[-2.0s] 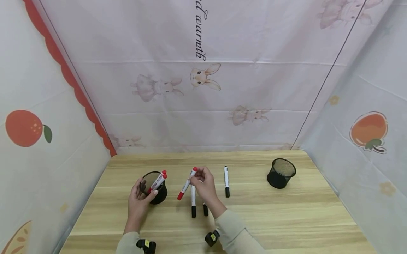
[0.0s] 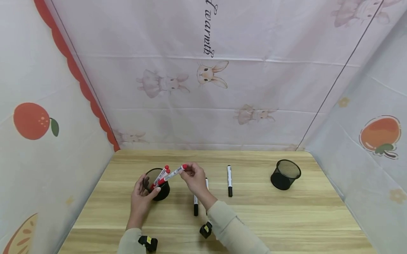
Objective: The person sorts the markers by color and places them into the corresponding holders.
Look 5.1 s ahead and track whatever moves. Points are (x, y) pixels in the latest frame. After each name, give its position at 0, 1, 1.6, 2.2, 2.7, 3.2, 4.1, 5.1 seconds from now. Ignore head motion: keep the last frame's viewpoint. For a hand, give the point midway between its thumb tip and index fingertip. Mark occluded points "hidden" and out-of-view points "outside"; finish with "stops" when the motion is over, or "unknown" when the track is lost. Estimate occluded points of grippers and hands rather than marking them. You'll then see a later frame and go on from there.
white marker with red cap: (172, 175) (166, 179) (162, 182) stops
left hand: (150, 180) (149, 180) (149, 180) (149, 180) (149, 181) (147, 177) (157, 187) (175, 190)
right hand: (179, 169) (171, 174) (170, 175) (170, 177) (171, 184) (183, 186) (208, 185) (228, 183)

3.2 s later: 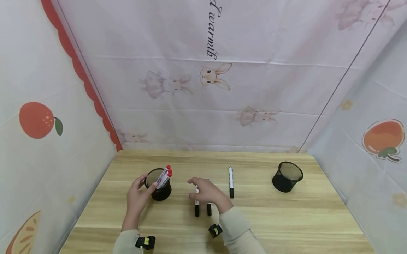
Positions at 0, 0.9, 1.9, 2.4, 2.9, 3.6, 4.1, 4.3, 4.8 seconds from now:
left hand: (149, 178) (159, 189) (177, 192) (184, 195) (194, 195) (199, 195) (198, 195) (197, 196) (195, 193)
right hand: (185, 188) (211, 187) (231, 185) (241, 187) (252, 187) (269, 186) (284, 183) (291, 182) (294, 178)

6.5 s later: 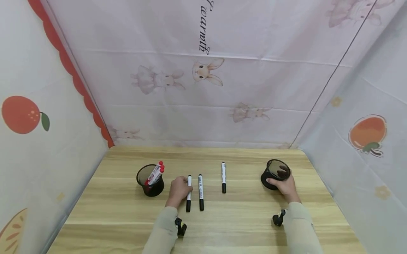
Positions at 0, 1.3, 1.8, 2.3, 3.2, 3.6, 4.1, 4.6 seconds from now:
white marker with black cap: (189, 193) (195, 190) (210, 180) (226, 174) (245, 170) (254, 169) (260, 167) (266, 170)
left hand: (187, 184) (192, 181) (204, 175) (219, 172) (239, 172) (247, 170) (255, 167) (260, 167)

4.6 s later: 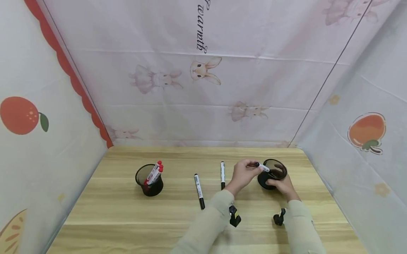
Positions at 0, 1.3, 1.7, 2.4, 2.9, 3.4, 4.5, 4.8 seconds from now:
white marker with black cap: (223, 176) (223, 176) (223, 176) (223, 176) (223, 176) (223, 176) (236, 168) (237, 170)
left hand: (259, 165) (260, 169) (255, 172) (233, 175) (226, 173) stops

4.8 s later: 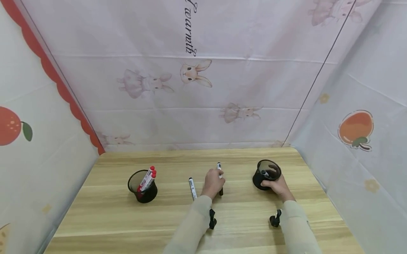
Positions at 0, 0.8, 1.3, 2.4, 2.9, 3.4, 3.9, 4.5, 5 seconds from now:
white marker with black cap: (220, 177) (227, 174) (231, 173) (238, 163) (245, 163) (248, 164) (255, 166) (260, 168) (262, 170)
left hand: (220, 175) (224, 169) (229, 168) (236, 160) (240, 163) (243, 162) (248, 164) (254, 165) (255, 166)

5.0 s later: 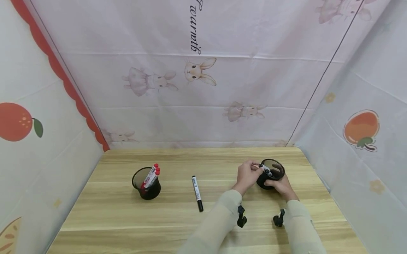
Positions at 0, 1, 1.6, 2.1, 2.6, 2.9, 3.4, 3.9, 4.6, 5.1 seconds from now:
left hand: (258, 165) (255, 178) (239, 178) (226, 177) (215, 178) (210, 180) (204, 179) (196, 182) (194, 178) (195, 176)

